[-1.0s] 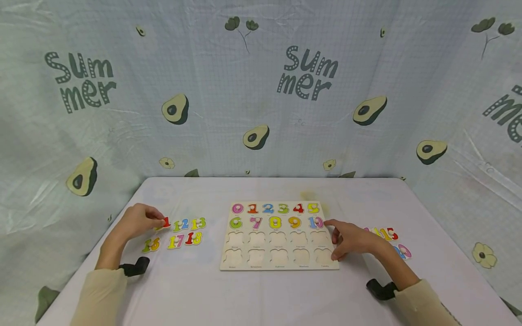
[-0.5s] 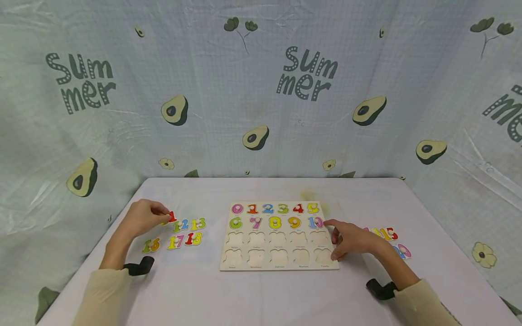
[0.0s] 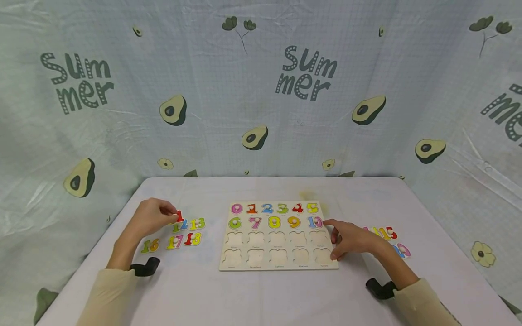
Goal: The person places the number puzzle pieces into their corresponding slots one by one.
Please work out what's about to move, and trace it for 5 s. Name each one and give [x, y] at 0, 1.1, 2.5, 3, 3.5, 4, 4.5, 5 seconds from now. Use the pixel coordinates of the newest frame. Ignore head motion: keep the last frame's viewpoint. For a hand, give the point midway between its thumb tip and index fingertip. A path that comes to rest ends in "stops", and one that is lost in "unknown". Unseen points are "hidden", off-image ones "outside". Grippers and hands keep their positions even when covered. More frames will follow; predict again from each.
yellow and red number 11 piece: [175, 217] [195, 217] [221, 225] [229, 228] [236, 232] [235, 237] stops
left hand: [174, 217] [194, 216] [219, 225] [226, 228] [234, 232] [234, 235] stops

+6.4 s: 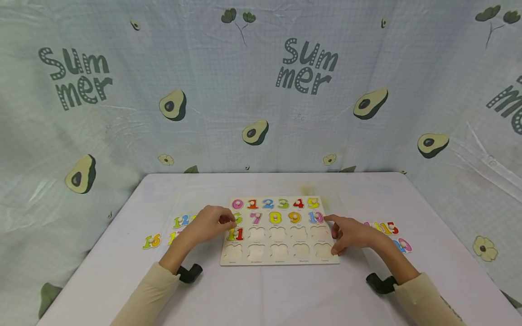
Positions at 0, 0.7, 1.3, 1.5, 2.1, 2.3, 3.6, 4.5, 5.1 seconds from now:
green and blue number 12 piece: [181, 222] [181, 222] [181, 222] [181, 222] [181, 221] [181, 220] [185, 212] [197, 208] [207, 210]
left hand: [232, 225] [200, 206] [189, 210] [187, 214] [182, 219] [181, 220] [184, 210] [195, 208] [205, 209]

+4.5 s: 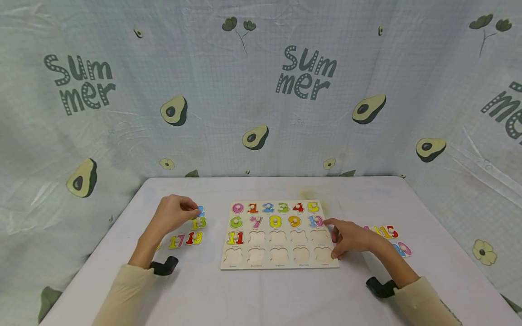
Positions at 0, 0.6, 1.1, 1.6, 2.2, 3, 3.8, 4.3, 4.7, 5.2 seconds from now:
green and blue number 12 piece: [197, 212] [207, 214] [215, 214] [229, 219] [250, 227] [258, 236] stops
left hand: [196, 211] [205, 213] [213, 214] [228, 220] [249, 228] [256, 235] [257, 239] [257, 238] [257, 237] [253, 229]

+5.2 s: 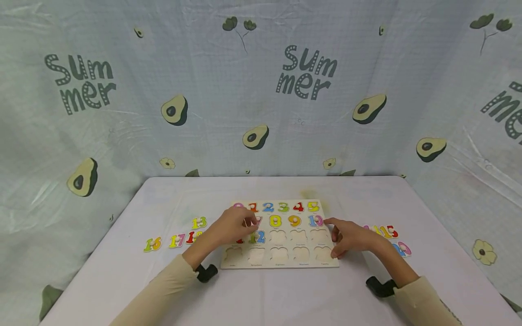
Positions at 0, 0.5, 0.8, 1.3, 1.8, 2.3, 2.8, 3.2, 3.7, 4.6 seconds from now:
yellow and green number 13 piece: [200, 223] [200, 223] [200, 223] [200, 223] [200, 223] [199, 222] [199, 222] [200, 222] [202, 218] [214, 216]
left hand: [253, 228] [229, 215] [215, 209] [202, 210] [199, 216] [199, 221] [198, 221] [198, 219] [199, 217] [212, 214]

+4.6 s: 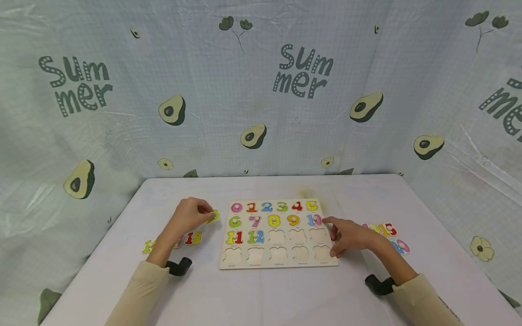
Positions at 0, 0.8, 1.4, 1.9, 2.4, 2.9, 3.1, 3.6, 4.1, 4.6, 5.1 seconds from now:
yellow and green number 13 piece: [212, 216] [229, 220] [245, 223] [261, 228] [273, 233] [277, 235] stops
left hand: [211, 215] [226, 218] [243, 223] [259, 228] [271, 231] [275, 234] [275, 235] [276, 236] [276, 236] [274, 230] [245, 214]

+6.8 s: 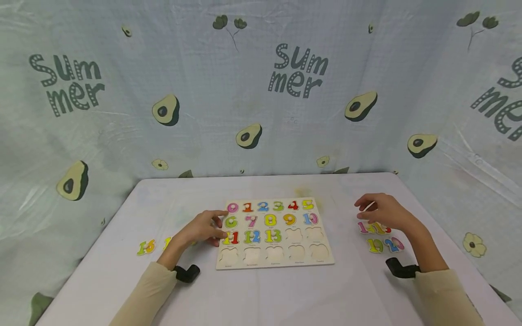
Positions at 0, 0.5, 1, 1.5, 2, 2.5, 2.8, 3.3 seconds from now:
pink and yellow number 14 piece: [366, 227] [366, 227] [367, 228] [367, 227] [367, 227] [365, 224] [362, 220] [345, 218]
right hand: [352, 212] [360, 222] [362, 228] [362, 229] [361, 228] [360, 223] [356, 221] [340, 220]

